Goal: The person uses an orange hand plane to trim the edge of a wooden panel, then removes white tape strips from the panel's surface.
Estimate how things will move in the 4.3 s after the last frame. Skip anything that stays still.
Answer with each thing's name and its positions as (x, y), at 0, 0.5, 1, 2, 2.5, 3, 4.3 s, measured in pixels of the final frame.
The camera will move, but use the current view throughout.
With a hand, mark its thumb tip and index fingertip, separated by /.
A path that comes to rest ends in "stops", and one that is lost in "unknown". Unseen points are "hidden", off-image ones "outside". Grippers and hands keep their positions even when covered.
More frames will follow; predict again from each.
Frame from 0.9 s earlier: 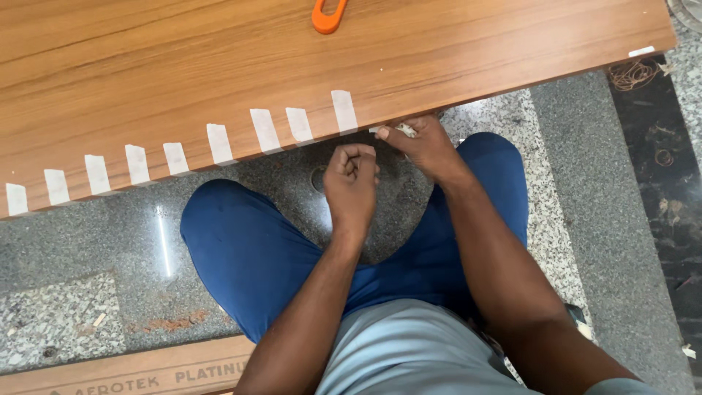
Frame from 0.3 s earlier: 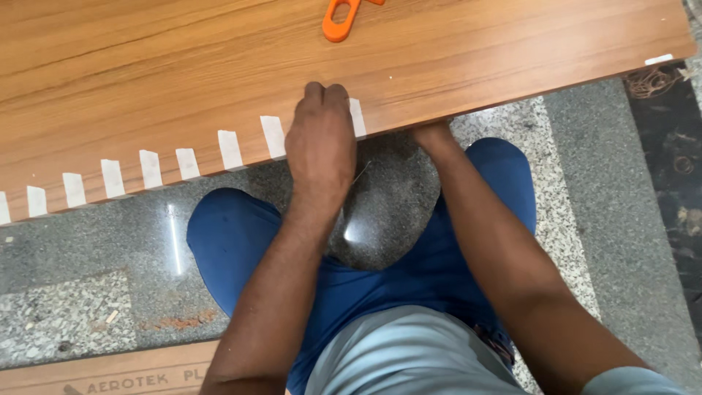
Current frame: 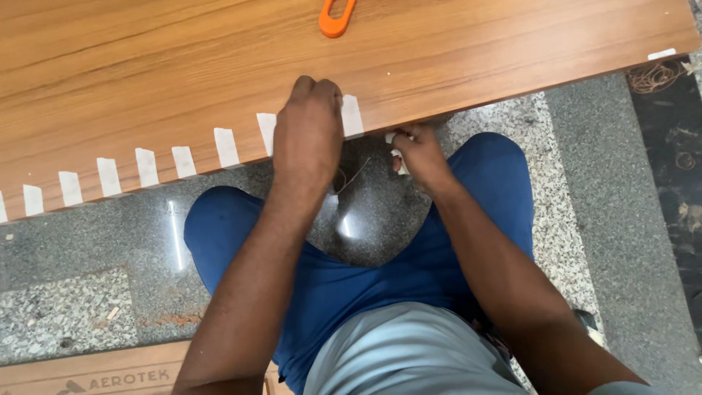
crumpled wad of white tape: (400, 163) (390, 188) (385, 197) (365, 181) (341, 207) (355, 161) (349, 189)
white tape strip: (351, 115) (358, 118) (364, 161) hidden hidden hidden hidden
white tape strip: (307, 130) (307, 130) (307, 130) (314, 135) (320, 177) hidden hidden
left hand: (335, 99)/(334, 101) (344, 97)/(337, 93) (362, 190)/(359, 180) (303, 134)/(298, 129) (309, 202)/(308, 183) (311, 154)/(299, 158) (311, 158)/(305, 161)
right hand: (395, 138)/(389, 139) (388, 134)/(382, 163) (363, 150)/(357, 158) (362, 150)/(348, 165) (313, 161)/(301, 168) (357, 145)/(358, 135) (338, 166)/(327, 151)

